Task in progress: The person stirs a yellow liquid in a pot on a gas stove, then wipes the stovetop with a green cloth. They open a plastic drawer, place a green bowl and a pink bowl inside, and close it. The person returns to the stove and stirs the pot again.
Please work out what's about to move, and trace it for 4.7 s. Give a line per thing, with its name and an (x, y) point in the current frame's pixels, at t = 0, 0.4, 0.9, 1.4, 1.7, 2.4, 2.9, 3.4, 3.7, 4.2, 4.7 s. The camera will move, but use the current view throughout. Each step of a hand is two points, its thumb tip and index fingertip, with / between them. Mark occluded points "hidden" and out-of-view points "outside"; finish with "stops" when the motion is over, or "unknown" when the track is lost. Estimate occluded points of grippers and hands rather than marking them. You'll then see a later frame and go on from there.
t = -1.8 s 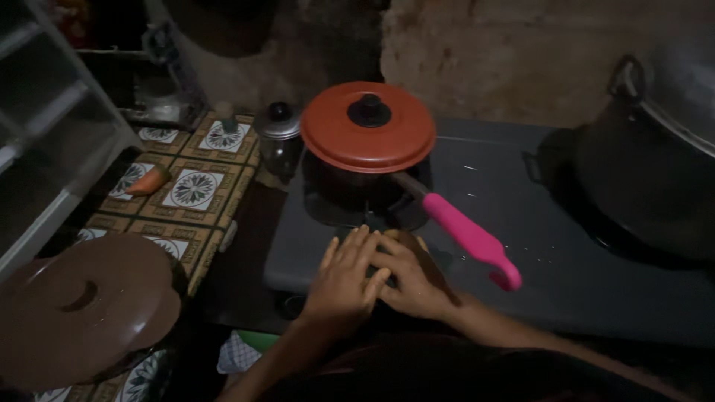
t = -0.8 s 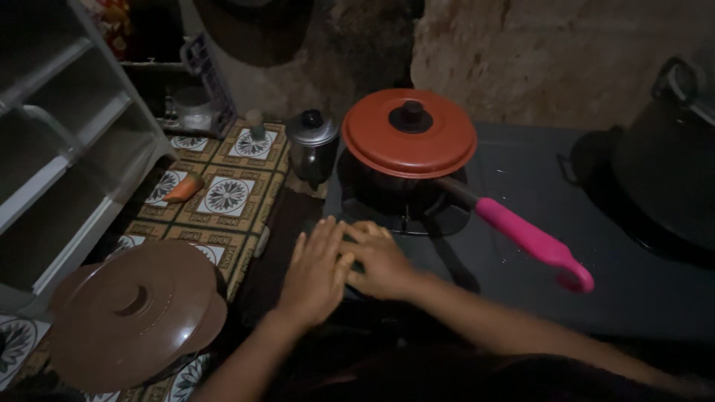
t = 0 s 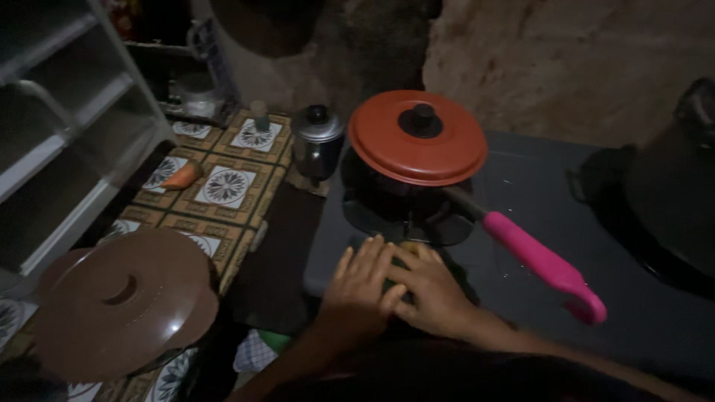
green cloth: (385, 266) (339, 259) (326, 227) (342, 231) (332, 214) (330, 206) (339, 252) (517, 303) (551, 290) (547, 255) (548, 208)
left hand: (400, 289)/(387, 244) (327, 254)/(310, 223) (346, 235)/(324, 221) (328, 214)/(331, 193) (321, 192)/(332, 172) (322, 192)/(331, 172) (351, 278)/(349, 248) (524, 299)/(529, 283) (558, 269)/(561, 258) (526, 252)/(515, 226) (547, 262)/(523, 237)
right hand: (389, 303)/(377, 270) (325, 273)/(309, 243) (343, 241)/(336, 215) (365, 273)/(358, 248) (357, 273)/(350, 256) (354, 275)/(345, 256) (391, 280)/(384, 263) (539, 301)/(532, 279) (588, 291)/(587, 265) (511, 289)/(536, 243) (526, 217)/(540, 188)

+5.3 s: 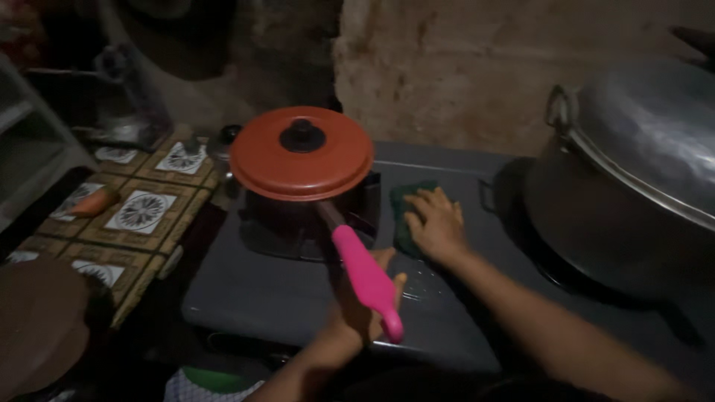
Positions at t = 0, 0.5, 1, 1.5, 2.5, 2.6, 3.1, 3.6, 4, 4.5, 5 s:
green cloth: (413, 212) (384, 145) (409, 147) (434, 149) (436, 278) (434, 261) (440, 282) (573, 323) (700, 344) (505, 323) (469, 296)
left hand: (402, 276)/(388, 251) (400, 274)/(385, 248) (402, 269)/(387, 242) (404, 269)/(390, 243) (427, 270)/(408, 245) (431, 274)/(411, 242) (432, 275)/(412, 245) (430, 280)/(414, 257) (427, 288)/(412, 261) (435, 291)/(416, 269) (433, 292)/(414, 268)
right hand: (407, 217)/(407, 197) (372, 154)/(367, 149) (346, 157)/(338, 147) (423, 151)/(419, 141) (422, 306)/(413, 285) (422, 279)/(414, 257) (423, 306)/(417, 282) (564, 335)/(562, 312) (686, 341)/(701, 344) (488, 334)/(490, 310) (456, 306)/(460, 283)

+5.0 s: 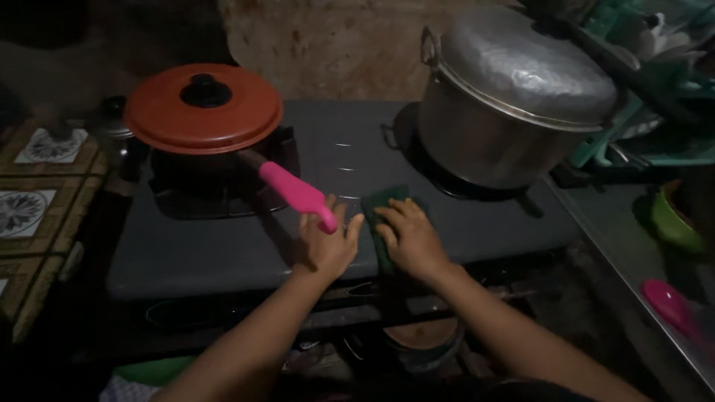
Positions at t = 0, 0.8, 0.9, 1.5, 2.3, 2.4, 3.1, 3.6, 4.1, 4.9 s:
green cloth: (389, 218) (409, 210) (410, 224) (401, 211) (379, 217) (390, 218) (373, 197) stops
red-lidded pot with pink handle: (208, 127) (208, 127) (208, 127) (208, 127) (208, 127) (208, 127) (208, 127) (231, 130) (230, 132) (225, 135)
left hand: (360, 219)/(341, 205) (360, 220)/(347, 205) (362, 221)/(349, 205) (356, 217)/(344, 201) (349, 211)/(338, 201) (351, 211)/(339, 201) (313, 200)/(317, 200) (296, 174)/(307, 186) (253, 210)/(255, 215) (156, 214)/(175, 221)
right hand: (380, 228)/(381, 209) (396, 231)/(389, 207) (401, 253)/(388, 227) (392, 250)/(376, 219) (379, 247)/(354, 226) (394, 248)/(371, 226) (369, 215)/(357, 195) stops

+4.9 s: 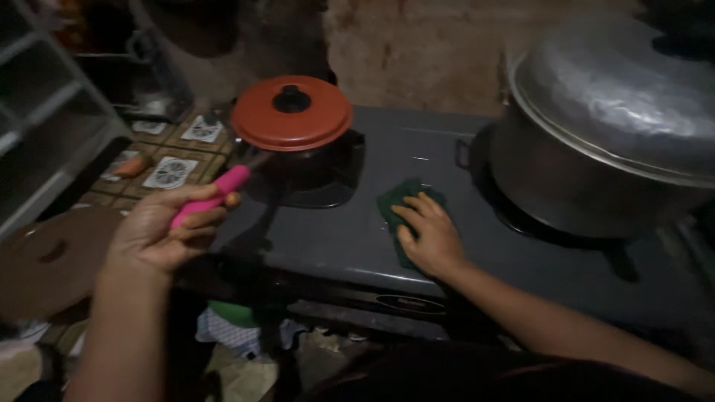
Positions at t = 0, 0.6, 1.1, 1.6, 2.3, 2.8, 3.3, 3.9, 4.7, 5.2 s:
green cloth: (410, 212) (407, 213) (388, 222) (375, 239) (365, 220) (381, 214) (373, 217) (377, 221) (377, 221) hidden
left hand: (212, 188)/(225, 196) (195, 173)/(223, 183) (315, 224)/(322, 227) (363, 233)/(363, 209) (366, 228)/(367, 202) (384, 199)/(370, 186) (371, 243)/(372, 234) (293, 316)/(251, 292) outside outside
right hand: (404, 229)/(397, 206) (399, 229)/(394, 208) (375, 221)/(377, 202) (405, 234)/(400, 224) (403, 227)/(400, 218) (393, 226)/(394, 207) (374, 248)/(374, 225) (345, 282)/(342, 245) outside outside

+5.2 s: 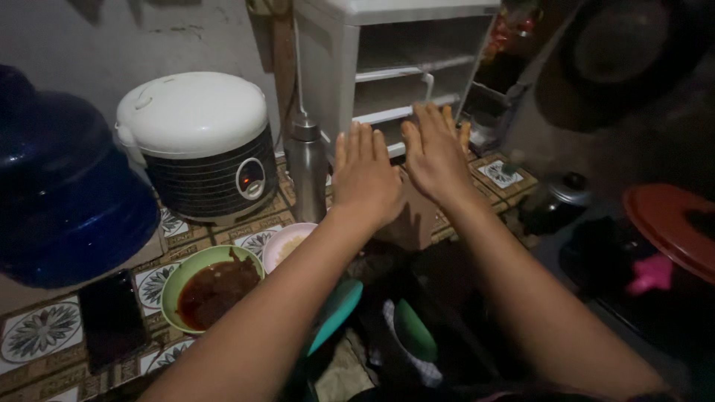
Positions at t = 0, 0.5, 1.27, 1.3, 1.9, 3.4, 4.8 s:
clear plastic cabinet door with white handle: (388, 103) (388, 103) (397, 96) (397, 95) (393, 96) (392, 94) (401, 67)
left hand: (396, 168)/(374, 127) (386, 116)/(377, 109) (355, 79)/(360, 85) (355, 79)/(360, 85) (355, 79)/(362, 88) (368, 101)/(374, 106) (381, 50)/(389, 54)
right hand: (408, 125)/(419, 102) (388, 96)/(387, 90) (372, 71)/(365, 80) (372, 70)/(364, 78) (351, 66)/(347, 75) (387, 105)/(409, 94) (411, 42)/(408, 39)

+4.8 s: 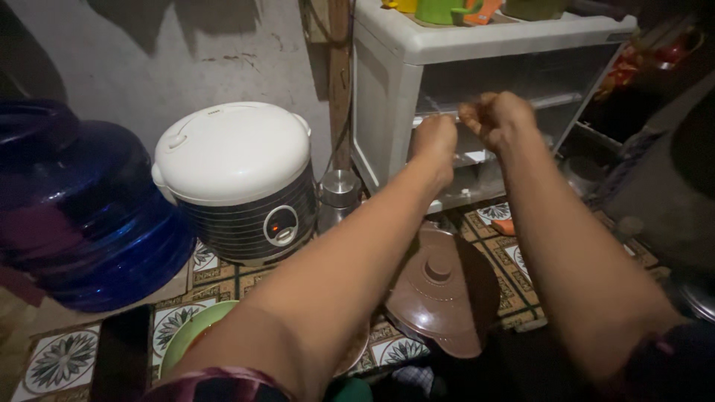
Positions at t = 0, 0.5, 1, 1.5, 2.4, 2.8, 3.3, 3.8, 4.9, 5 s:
clear plastic cabinet door with white handle: (469, 132) (460, 119) (457, 118) (455, 130) (503, 151) (523, 183) (482, 182) (451, 162) (444, 176) (444, 176)
left hand: (446, 119)/(455, 122) (435, 114)/(440, 125) (434, 118)/(440, 124) (425, 116)/(423, 121) (465, 141)/(459, 145) (506, 193)/(499, 192) (455, 176)/(450, 177) (442, 188)/(436, 183) (209, 296)/(194, 296) (194, 326)/(186, 327)
right hand: (486, 100)/(482, 97) (460, 93)/(463, 88) (455, 97)/(463, 89) (479, 102)/(473, 111) (553, 166)/(552, 159) (602, 194)/(599, 188) (534, 194)/(532, 192) (481, 161)/(477, 161) (287, 350)/(288, 364) (276, 383)/(285, 393)

